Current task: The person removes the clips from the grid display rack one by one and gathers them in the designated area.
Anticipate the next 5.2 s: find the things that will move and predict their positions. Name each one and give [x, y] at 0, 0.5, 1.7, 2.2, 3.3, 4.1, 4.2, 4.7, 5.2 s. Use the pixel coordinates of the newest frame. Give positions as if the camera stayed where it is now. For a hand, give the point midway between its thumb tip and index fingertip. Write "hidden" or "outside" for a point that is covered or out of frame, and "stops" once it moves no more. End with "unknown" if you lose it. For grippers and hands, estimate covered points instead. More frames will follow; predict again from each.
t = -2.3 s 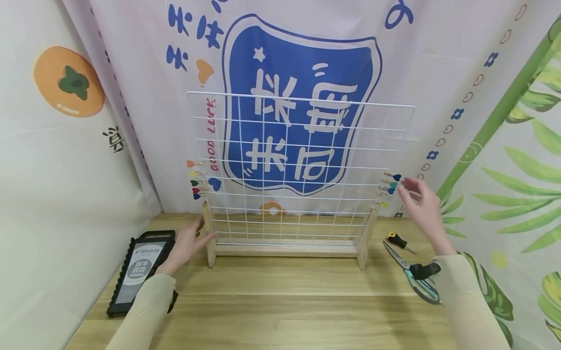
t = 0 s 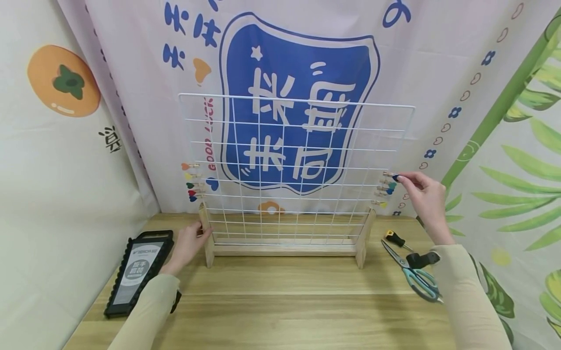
navy heart clip: [392, 176] [393, 177] [389, 221] [351, 255] [330, 277] stops
right hand: [391, 177] [392, 177] [387, 222] [347, 255] [326, 274] [363, 225] [374, 213] [388, 183] [386, 184]

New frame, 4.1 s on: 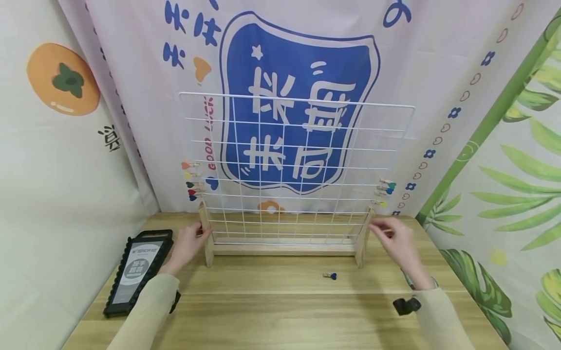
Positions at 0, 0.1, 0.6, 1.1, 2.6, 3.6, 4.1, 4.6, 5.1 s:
teal green heart clip: [388, 184] [388, 184] [389, 183] [388, 183] [374, 232] [350, 276] stops
right hand: [363, 224] [374, 212] [388, 183] [386, 183] [372, 234] [345, 274] [344, 275] [366, 231] [388, 191]

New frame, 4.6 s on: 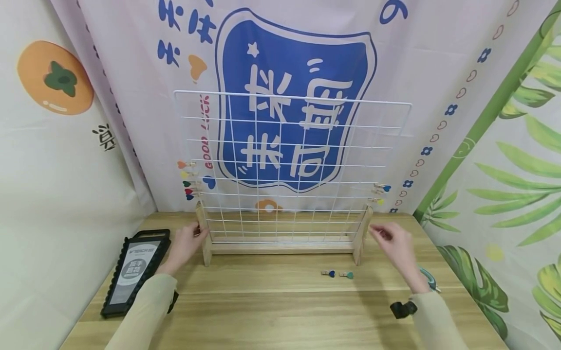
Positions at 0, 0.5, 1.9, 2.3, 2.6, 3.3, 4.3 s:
light blue heart clip: [383, 188] [383, 188] [391, 195] [376, 226] [351, 255] [330, 285] [329, 286]
right hand: [364, 229] [385, 189] [391, 195] [374, 227] [349, 256] [327, 281] [333, 272]

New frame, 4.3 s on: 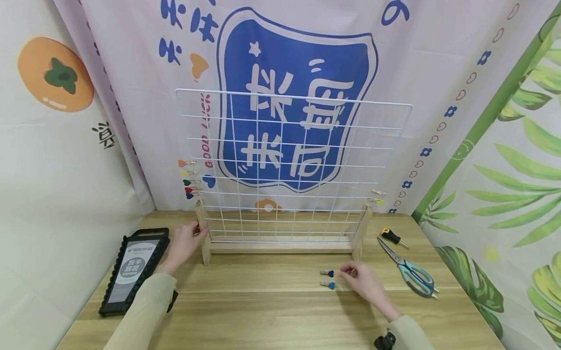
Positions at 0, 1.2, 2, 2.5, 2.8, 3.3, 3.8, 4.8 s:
white heart clip: [379, 193] [380, 195] [385, 203] [371, 238] [360, 261] [348, 283] stops
right hand: [332, 271] [376, 196] [383, 205] [369, 240] [356, 261] [344, 282] [343, 284] [374, 209]

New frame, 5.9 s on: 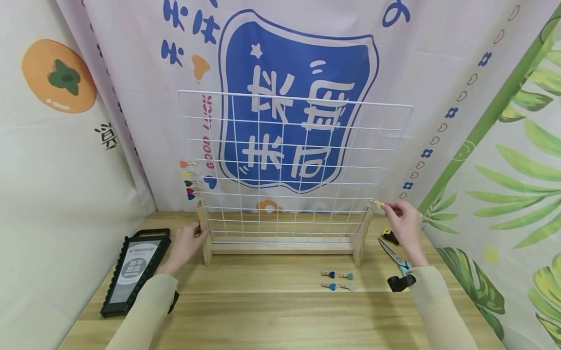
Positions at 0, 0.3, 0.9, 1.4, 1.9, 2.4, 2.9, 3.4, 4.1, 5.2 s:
yellow heart clip: [378, 203] [380, 203] [381, 222] [359, 261] [342, 292] [336, 299] stops
right hand: [376, 205] [379, 205] [379, 224] [357, 262] [337, 289] [333, 297] [332, 298] [340, 278] [365, 224] [360, 216]

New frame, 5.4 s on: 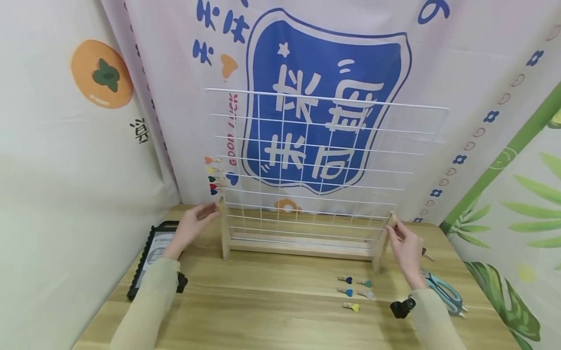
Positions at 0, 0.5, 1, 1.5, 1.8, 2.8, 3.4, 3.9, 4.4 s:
orange heart clip: [212, 160] [212, 160] [214, 160] [211, 158] [197, 160] [241, 258] [240, 266] stops
left hand: [209, 207] [193, 166] [202, 159] [198, 157] [186, 161] [231, 256] [233, 264] [231, 267] [209, 228]

